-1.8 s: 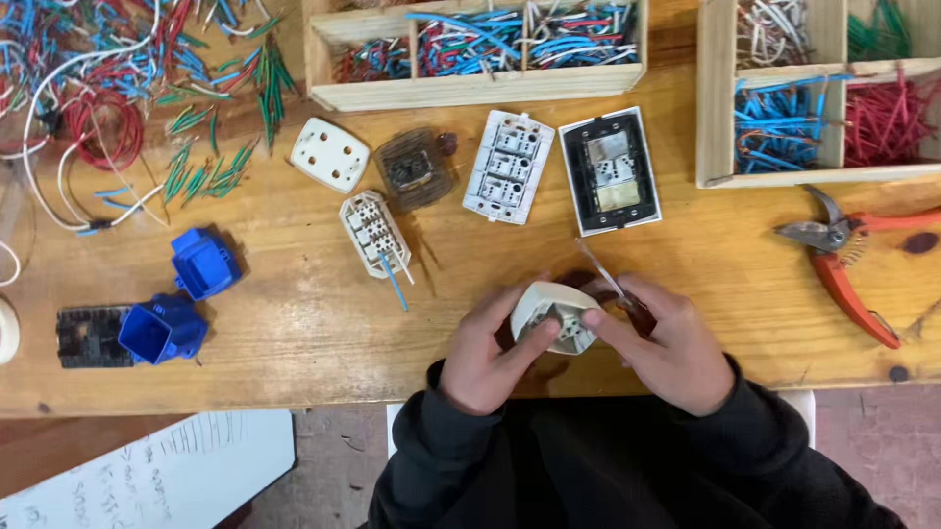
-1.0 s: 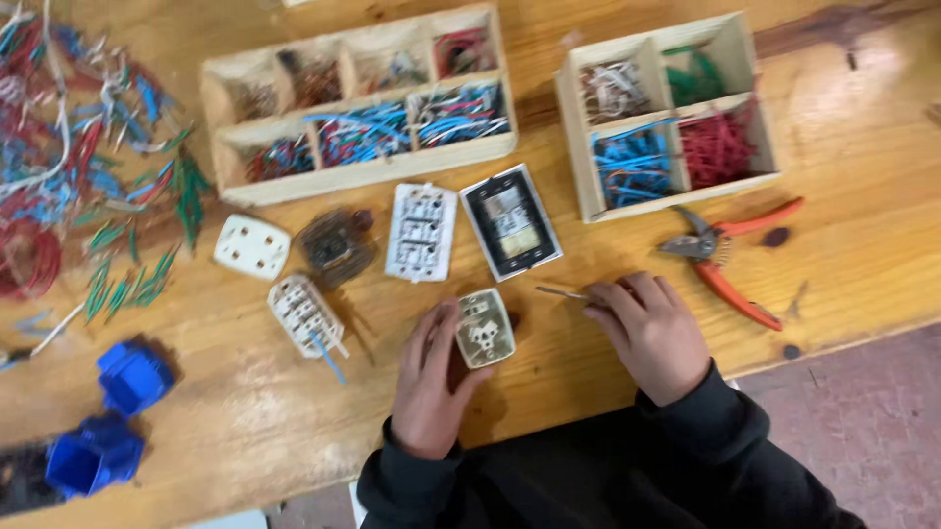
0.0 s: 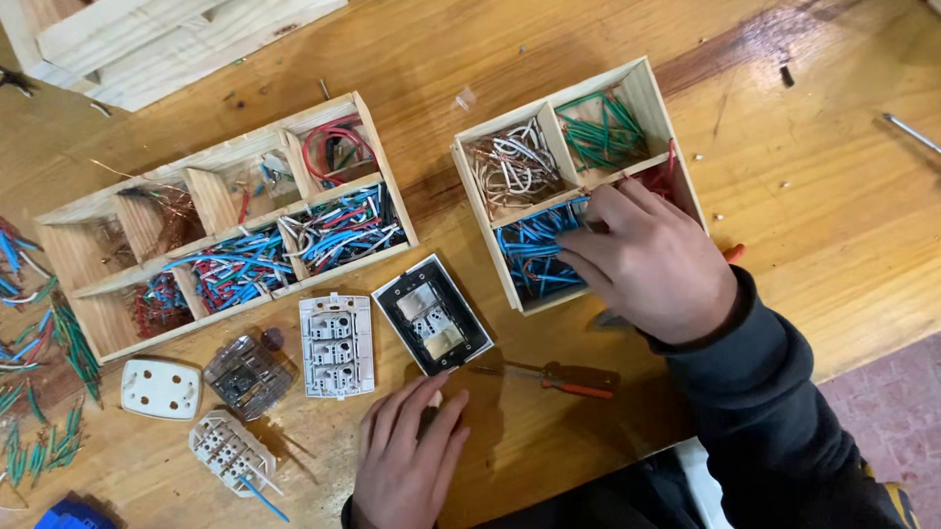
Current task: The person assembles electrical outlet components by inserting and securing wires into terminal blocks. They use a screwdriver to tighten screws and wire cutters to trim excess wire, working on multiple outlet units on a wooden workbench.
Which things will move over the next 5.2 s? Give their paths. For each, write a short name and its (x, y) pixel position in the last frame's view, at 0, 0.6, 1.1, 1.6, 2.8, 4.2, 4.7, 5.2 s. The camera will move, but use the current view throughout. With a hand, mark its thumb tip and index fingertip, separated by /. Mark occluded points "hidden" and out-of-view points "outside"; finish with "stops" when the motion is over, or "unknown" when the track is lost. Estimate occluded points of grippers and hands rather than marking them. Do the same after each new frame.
cream outlet housing: (429, 414) (415, 419) (415, 419) (415, 419) (415, 419) (415, 419) (418, 419) (422, 438)
short blue wire: hidden (488, 410) outside outside hidden outside outside (459, 494)
left hand: (464, 427)/(463, 395) (483, 449)/(477, 410) outside outside outside outside/(458, 525) (428, 470)/(390, 419) (445, 477)/(374, 438)
right hand: (558, 249)/(567, 246) (507, 425)/(507, 415) outside/(441, 513) outside outside outside outside (450, 505)/(454, 495)

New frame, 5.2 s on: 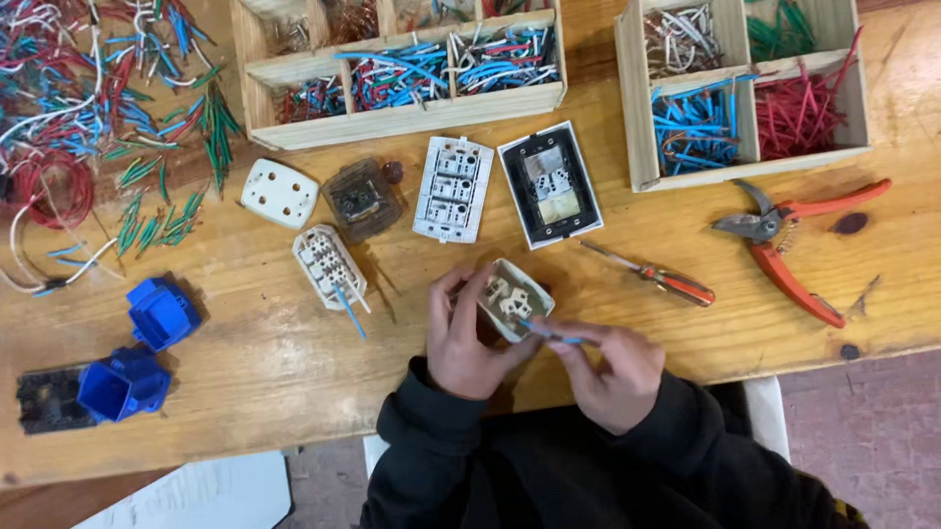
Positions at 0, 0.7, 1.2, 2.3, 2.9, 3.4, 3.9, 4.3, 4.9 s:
cream outlet housing: (515, 300) (514, 297) (511, 290) (507, 282) stops
orange-handled screwdriver: (650, 273) (650, 273) (650, 273) (650, 273) (656, 278) (597, 311) (555, 309) (547, 308) (536, 303)
short blue wire: (559, 336) (524, 328) (526, 331) (520, 305) (510, 317) stops
left hand: (539, 330)/(488, 266) (540, 329)/(489, 263) (538, 315)/(481, 258) (535, 304)/(474, 251) (527, 310)/(464, 254) (529, 304)/(470, 248) (534, 299)/(476, 247) (532, 301)/(476, 250) (530, 306)/(471, 249)
right hand: (552, 339)/(559, 330) (528, 349)/(528, 337) (525, 343)/(525, 331) (531, 318)/(525, 319) (659, 291)/(684, 275) (588, 318)/(621, 291) (539, 321)/(574, 294) (539, 321)/(559, 291) (530, 337)/(556, 290)

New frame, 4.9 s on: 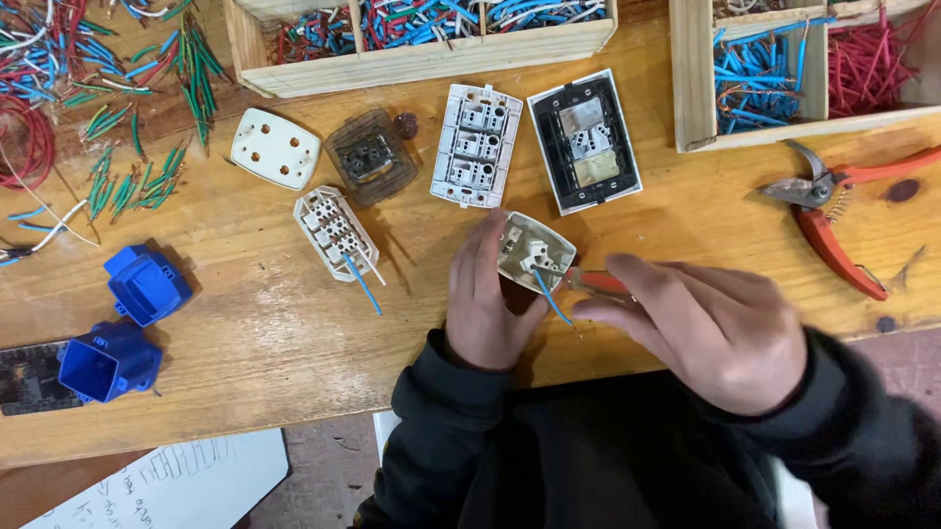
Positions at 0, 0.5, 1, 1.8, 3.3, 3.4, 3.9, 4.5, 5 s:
cream outlet housing: (535, 253) (525, 252) (520, 252) (513, 245) (524, 244) stops
left hand: (562, 280)/(500, 217) (551, 289)/(484, 220) (538, 274)/(481, 224) (528, 276)/(482, 223) (501, 264)/(482, 219) (515, 262)/(482, 219) (504, 264)/(481, 219) (512, 264)/(483, 220) (501, 260)/(491, 223)
right hand: (579, 318)/(616, 267) (620, 300)/(546, 323) (614, 280)/(543, 300) (567, 256)/(556, 262) (557, 292)/(538, 307) (534, 314)/(575, 326) (557, 283)/(558, 303) (541, 304)/(573, 313) (612, 278)/(530, 285)

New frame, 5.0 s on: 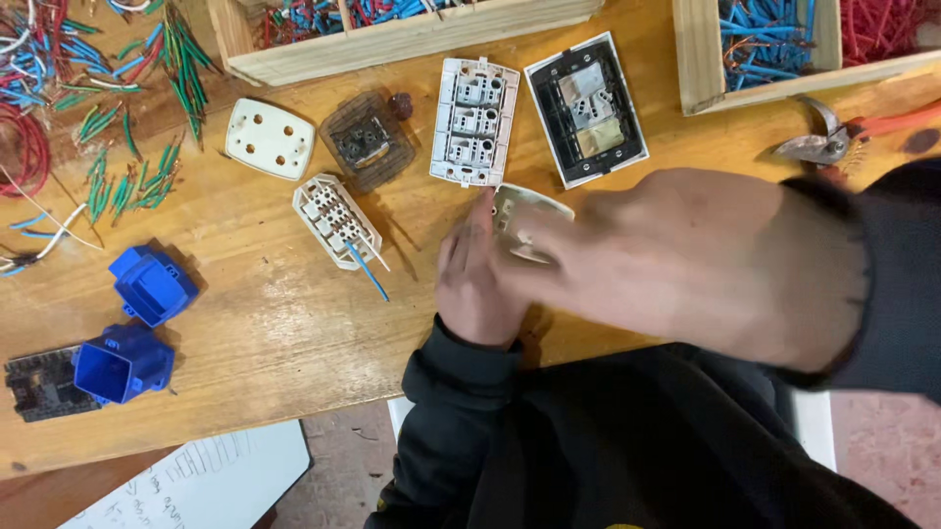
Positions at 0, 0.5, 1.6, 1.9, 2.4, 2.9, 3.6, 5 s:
cream outlet housing: (529, 220) (527, 217) (531, 216) (527, 212) (521, 217) (523, 217) (534, 232) (597, 150)
orange-handled screwdriver: hidden hidden hidden (582, 232) (724, 184) stops
left hand: (505, 236)/(493, 198) (549, 244)/(488, 191) (521, 244)/(487, 190) (557, 249)/(487, 185) (568, 237)/(495, 187) (577, 239)/(494, 185) (537, 256)/(564, 201) (772, 156)/(778, 107)
right hand: (622, 242)/(536, 254) (595, 246)/(606, 259) (589, 251)/(626, 299) (580, 266)/(632, 239) (620, 250)/(629, 219) (583, 250)/(585, 261) outside outside

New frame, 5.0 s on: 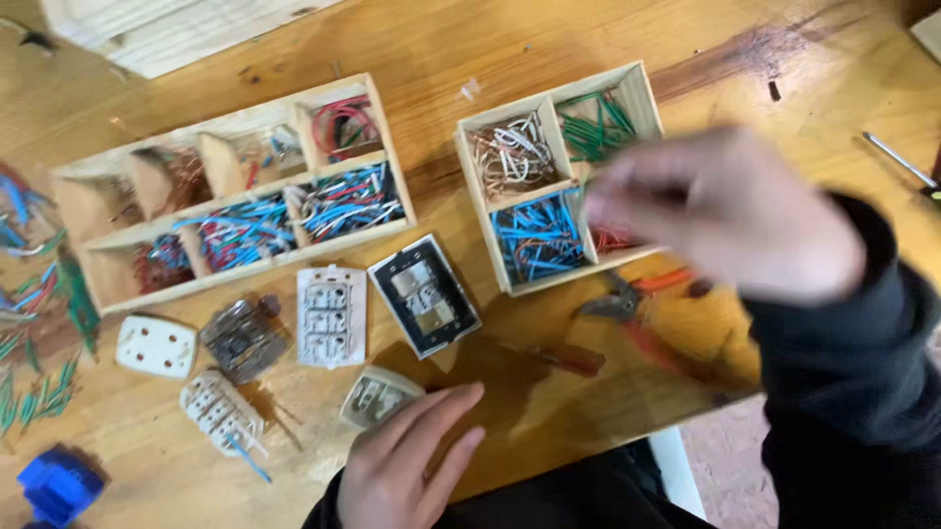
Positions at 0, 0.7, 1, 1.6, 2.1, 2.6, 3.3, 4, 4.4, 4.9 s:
cream outlet housing: (381, 400) (369, 435) (369, 435) (369, 435) (377, 424) (377, 415) stops
short green wire: hidden outside (411, 528) outside (447, 429) (400, 450) (397, 443) (396, 440) (396, 434) (426, 411)
left hand: (476, 429)/(477, 390) outside outside/(391, 522) outside (406, 463)/(352, 416) (407, 433)/(346, 393) (409, 433)/(348, 393) (410, 432)/(346, 393) (404, 431)/(342, 392) (394, 440)/(337, 393)
right hand: (588, 213)/(584, 227) outside outside outside (453, 435)/(446, 431) (417, 452)/(404, 460) (409, 447)/(407, 455) (411, 444)/(409, 453) (404, 444)/(408, 437) (436, 413)/(445, 422)

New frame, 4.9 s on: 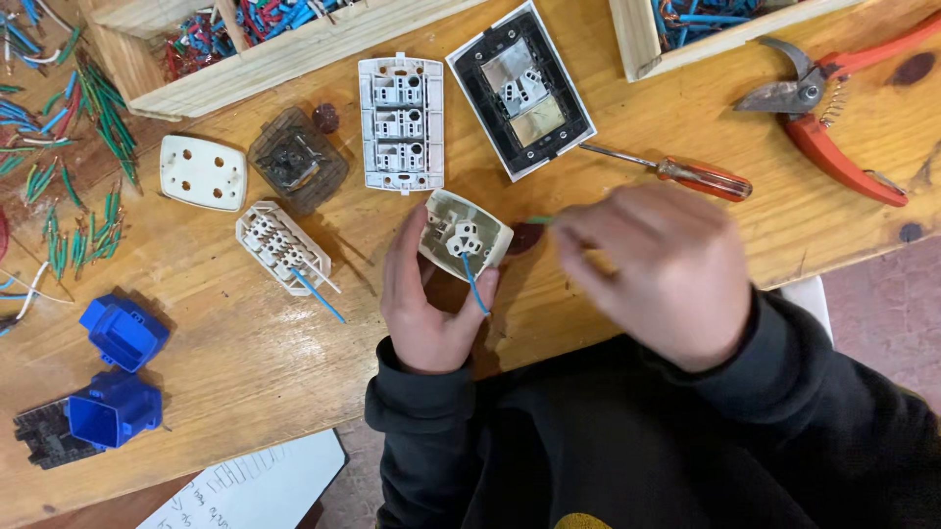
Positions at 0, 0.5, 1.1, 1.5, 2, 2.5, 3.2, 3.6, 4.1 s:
cream outlet housing: (465, 237) (459, 237) (469, 238) (465, 238) (455, 239) (436, 231) (437, 229) (450, 240) (458, 246)
orange-handled screwdriver: (668, 169) (671, 170) (618, 245) (551, 264) (506, 262) hidden hidden hidden (700, 171)
short green wire: (540, 220) (592, 212) stops
left hand: (489, 271)/(418, 213) (476, 270)/(417, 214) (499, 272)/(424, 217) (495, 266)/(423, 218) (484, 267)/(414, 218) (486, 279)/(409, 216) (462, 259)/(407, 214) (484, 271)/(408, 214) (477, 282)/(416, 219)
right hand: (555, 219)/(566, 231) (674, 173)/(715, 144) (610, 267)/(654, 222) (547, 271)/(552, 255) (554, 244)/(526, 270) (508, 248)/(492, 272) (478, 279)/(454, 279) (524, 261)/(536, 268) (700, 182)/(732, 164)

